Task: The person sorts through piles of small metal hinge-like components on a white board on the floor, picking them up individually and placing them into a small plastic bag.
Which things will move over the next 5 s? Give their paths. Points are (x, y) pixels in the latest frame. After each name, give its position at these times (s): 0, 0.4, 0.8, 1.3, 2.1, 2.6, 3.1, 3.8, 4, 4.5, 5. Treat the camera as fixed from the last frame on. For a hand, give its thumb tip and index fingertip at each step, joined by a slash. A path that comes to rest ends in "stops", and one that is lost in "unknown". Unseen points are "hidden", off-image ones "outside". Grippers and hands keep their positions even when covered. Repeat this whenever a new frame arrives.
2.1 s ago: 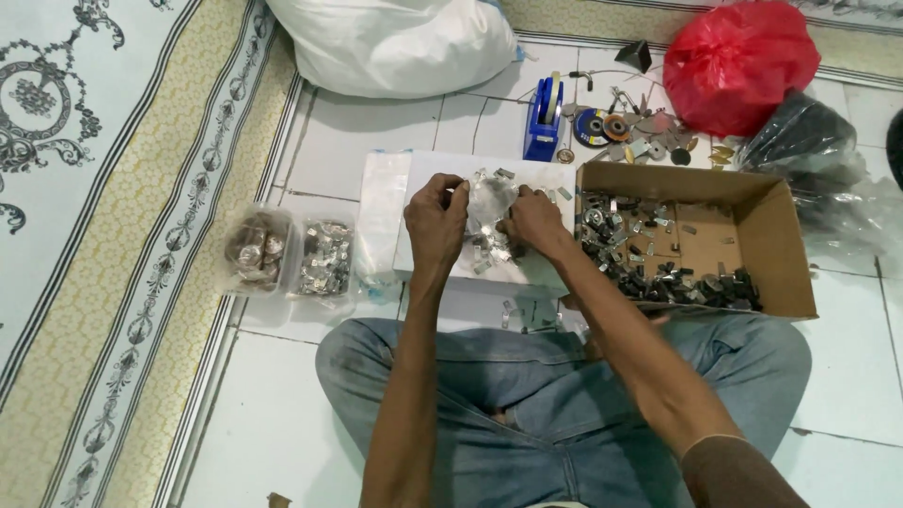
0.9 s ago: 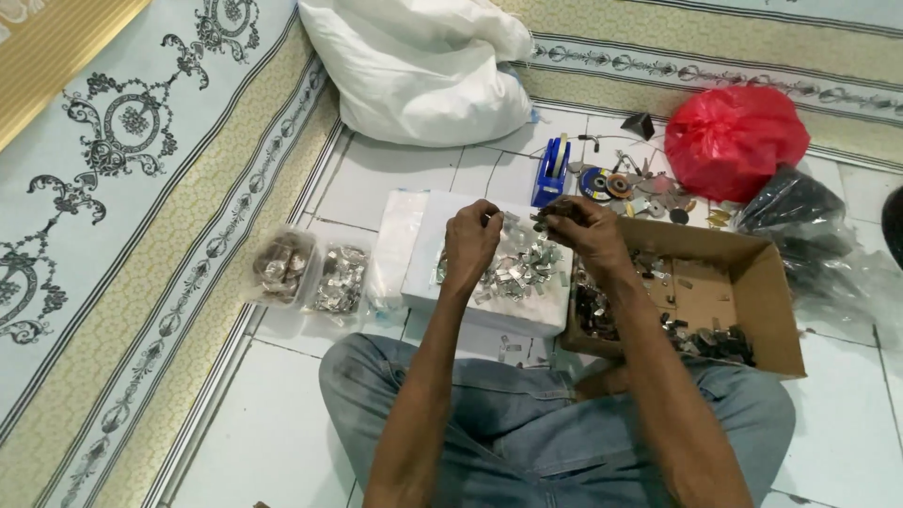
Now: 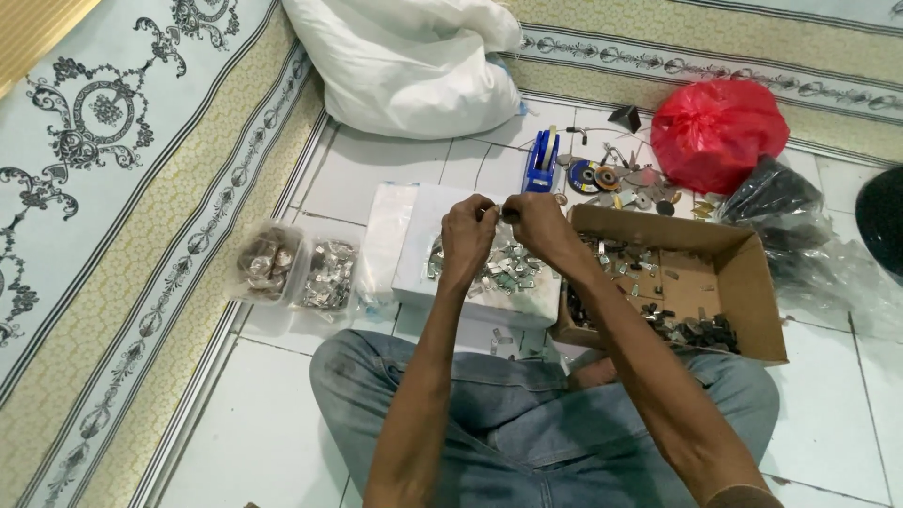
small clear plastic bag: (501, 237) (473, 229) (472, 227) (480, 226) (515, 234) (518, 246) (518, 246) (522, 246) (525, 250) (529, 244) (525, 240)
handful of small metal hinge pieces: hidden hidden hidden (511, 240) (538, 247) (552, 236) (557, 221) (554, 218) (555, 218) (556, 217) (545, 217)
left hand: (496, 212)/(497, 213) (458, 194)/(461, 195) (454, 199)/(457, 201) (465, 200)/(468, 201) (504, 218)/(505, 215) (511, 224)/(513, 219) (510, 227)/(514, 223) (509, 231)/(521, 224) (519, 239)/(521, 239) (522, 222)/(524, 224) (519, 220)/(522, 221)
right hand: (512, 221)/(502, 215) (505, 281)/(537, 244) (480, 258)/(510, 216) (500, 253)/(509, 240) (545, 211)/(541, 221) (569, 212)/(565, 222) (591, 187)/(572, 209) (595, 184)/(568, 206) (593, 184)/(568, 205) (596, 189)/(571, 209) (587, 193)/(560, 216)

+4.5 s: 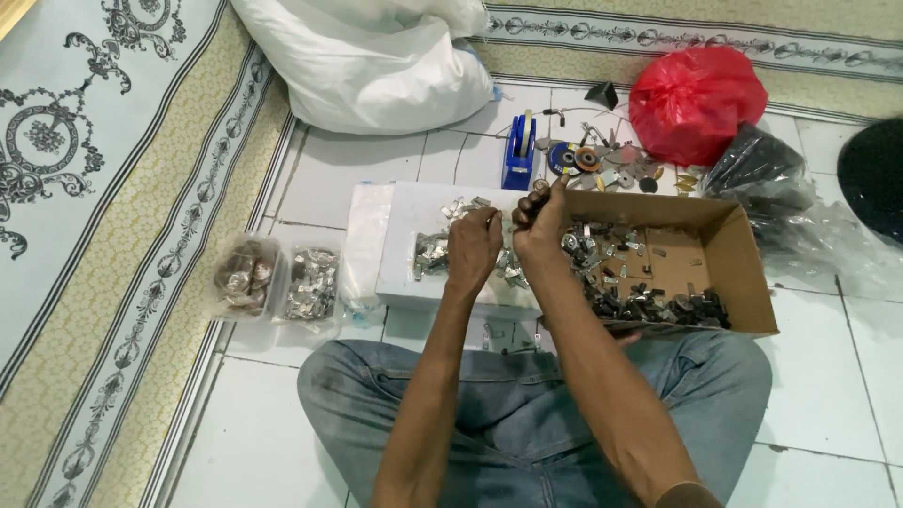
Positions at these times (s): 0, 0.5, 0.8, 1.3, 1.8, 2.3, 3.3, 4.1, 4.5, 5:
small clear plastic bag: (505, 237) (501, 234) (499, 233) (496, 231) (491, 229) (485, 227) (457, 233) (416, 215) (427, 212) (434, 230)
handful of small metal hinge pieces: (532, 206) (520, 208) (514, 208) (508, 208) (499, 212) hidden hidden hidden hidden hidden
left hand: (496, 216)/(499, 217) (493, 213)/(497, 214) (491, 210)/(496, 212) (488, 208)/(493, 210) (478, 206)/(487, 211) (462, 197)/(470, 201) (451, 227)/(430, 217) (422, 196)/(390, 214) (410, 209)/(404, 206) (413, 215)/(406, 216)
right hand: (570, 174)/(546, 197) (560, 179)/(535, 205) (549, 180)/(528, 204) (544, 178)/(509, 202) (527, 187)/(488, 195) (563, 190)/(535, 200) (472, 211)/(467, 212) (438, 199)/(437, 215) (445, 187)/(445, 212) (468, 283)/(502, 248)

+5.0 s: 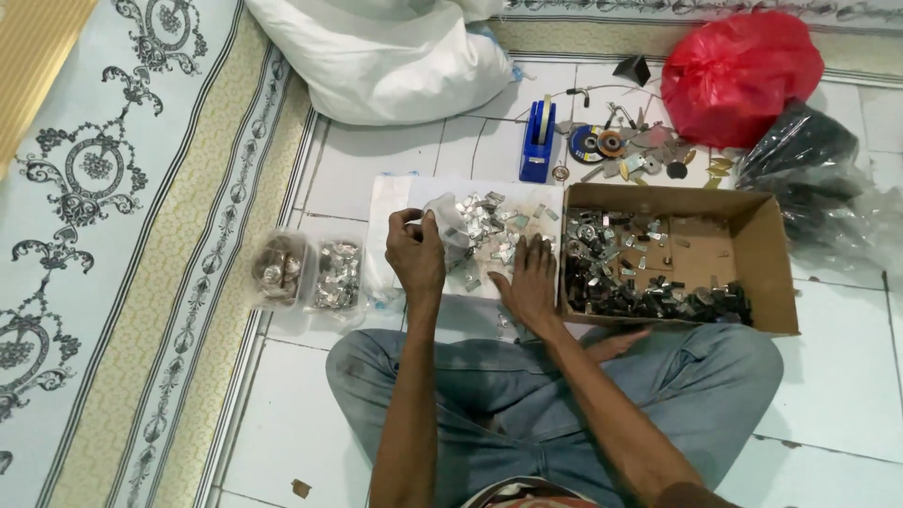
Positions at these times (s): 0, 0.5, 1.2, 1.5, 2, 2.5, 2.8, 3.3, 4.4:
small clear plastic bag: (449, 229) (458, 227) (507, 238) (539, 234) (526, 238) (470, 238) (459, 252) (479, 238) (490, 242)
handful of small metal hinge pieces: hidden hidden hidden hidden hidden (518, 228) (515, 230) (525, 224) (494, 210)
left hand: (427, 215)/(421, 215) (431, 215)/(433, 217) (472, 202)/(455, 192) (566, 240)/(521, 205) (511, 225)/(512, 220) (453, 200)/(449, 212) (441, 203)/(441, 207) (466, 203)/(461, 207) (474, 203)/(475, 208)
right hand: (487, 273)/(521, 238) (479, 246)/(507, 197) (508, 244)/(509, 242) (507, 239)/(511, 235) (509, 244)/(514, 230) (510, 203)/(511, 218) (523, 214)/(521, 213) (529, 206)/(528, 211) (488, 226)/(484, 217)

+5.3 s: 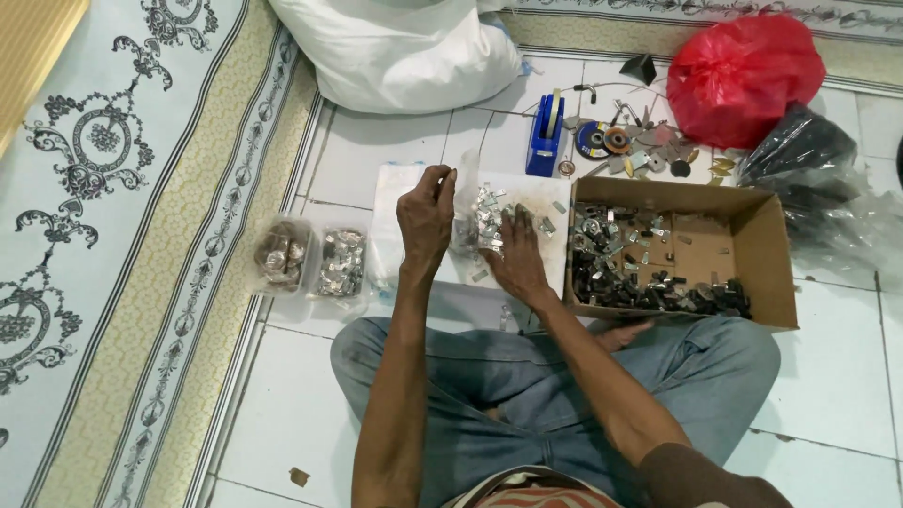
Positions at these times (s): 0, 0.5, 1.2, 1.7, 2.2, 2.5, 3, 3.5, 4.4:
small clear plastic bag: (466, 209) (474, 209) (485, 224) (489, 220) (500, 224) (504, 230) (505, 235) (505, 235) (464, 216)
handful of small metal hinge pieces: hidden (504, 219) (529, 222) (529, 225) (534, 195) (529, 204) (519, 210) hidden hidden
left hand: (451, 173)/(453, 177) (463, 174)/(463, 177) (471, 189)/(470, 193) (477, 184)/(477, 192) (491, 186)/(495, 191) (493, 192)/(497, 196) (495, 195)/(498, 201) (495, 197)/(499, 203) (446, 185)/(451, 187)
right hand: (479, 249)/(504, 211) (488, 234)/(501, 209) (533, 217)/(532, 205) (537, 209)/(533, 209) (543, 179)/(534, 178) (542, 176)/(529, 186) (539, 149)/(520, 178) (544, 131)/(506, 161) (496, 265)/(517, 237)

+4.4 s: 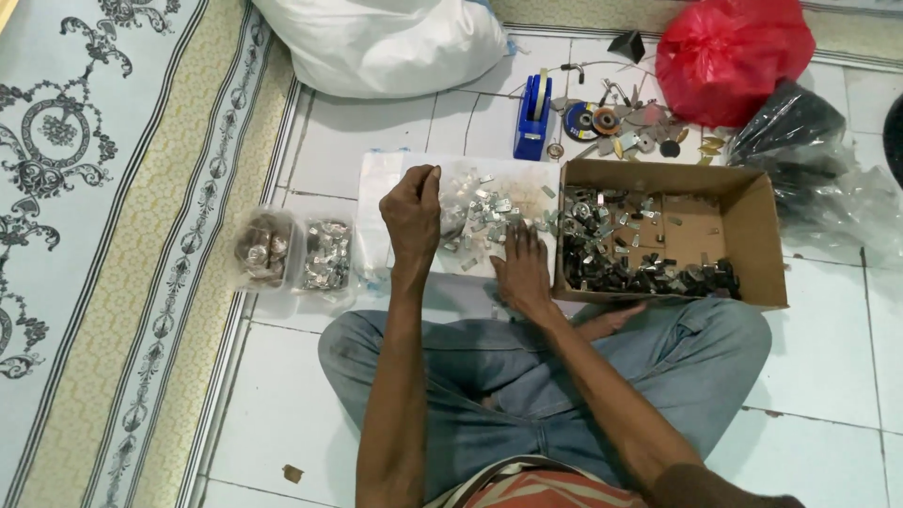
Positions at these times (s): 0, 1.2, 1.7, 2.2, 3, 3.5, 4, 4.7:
small clear plastic bag: (454, 205) (467, 202) (468, 208) (468, 208) (479, 223) (478, 223) (478, 219) (456, 191)
handful of small metal hinge pieces: hidden (495, 213) (519, 220) (519, 216) (497, 194) (490, 196) hidden hidden
left hand: (435, 172)/(441, 174) (451, 171)/(457, 177) (450, 168)/(456, 174) (452, 170)/(458, 176) (468, 176)/(471, 182) (463, 175)/(467, 181) (462, 171)/(466, 178) (438, 161)/(444, 167)
right hand: (488, 253)/(509, 223) (488, 220)/(501, 211) (519, 199)/(520, 204) (531, 201)/(522, 198) (505, 167)/(495, 174) (494, 161)/(494, 170) (498, 150)/(495, 160) (504, 276)/(535, 246)

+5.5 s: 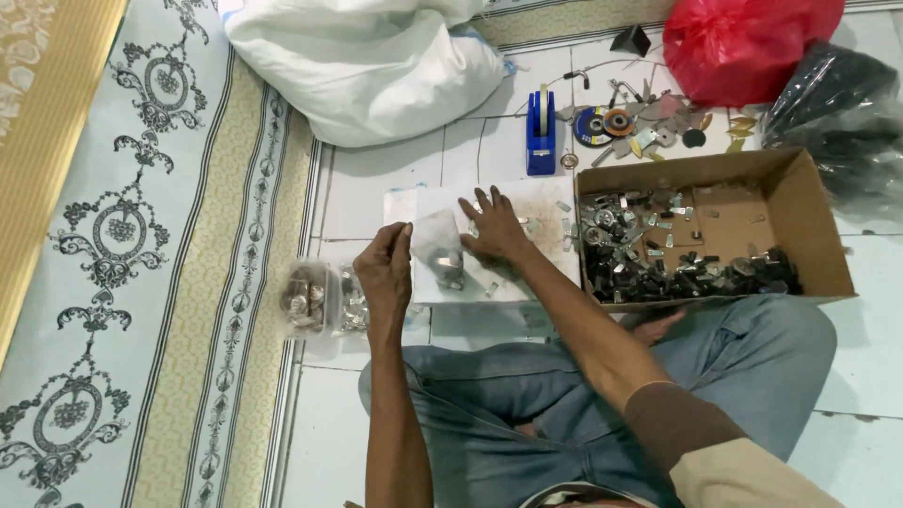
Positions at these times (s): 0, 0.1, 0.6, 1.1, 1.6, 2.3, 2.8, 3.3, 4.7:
small clear plastic bag: (440, 250) (440, 251) (451, 250) (455, 261) (456, 262) (454, 257) (445, 256) (447, 256) (455, 251)
handful of small metal hinge pieces: hidden hidden (501, 251) (502, 251) (517, 209) (462, 214) hidden hidden hidden
left hand: (408, 230)/(413, 232) (409, 231)/(414, 232) (421, 220)/(429, 225) (434, 224)/(438, 229) (430, 228)/(439, 231) (428, 222)/(436, 223) (413, 225)/(424, 228) (415, 223)/(426, 228) (433, 224)/(440, 227)
right hand: (461, 237)/(461, 200) (462, 247)/(461, 219) (502, 273)/(491, 256) (511, 260)/(509, 256) (522, 210)/(531, 202) (453, 215)/(452, 212) (497, 270)/(528, 240) (495, 250)/(517, 222) (495, 256)/(507, 247)

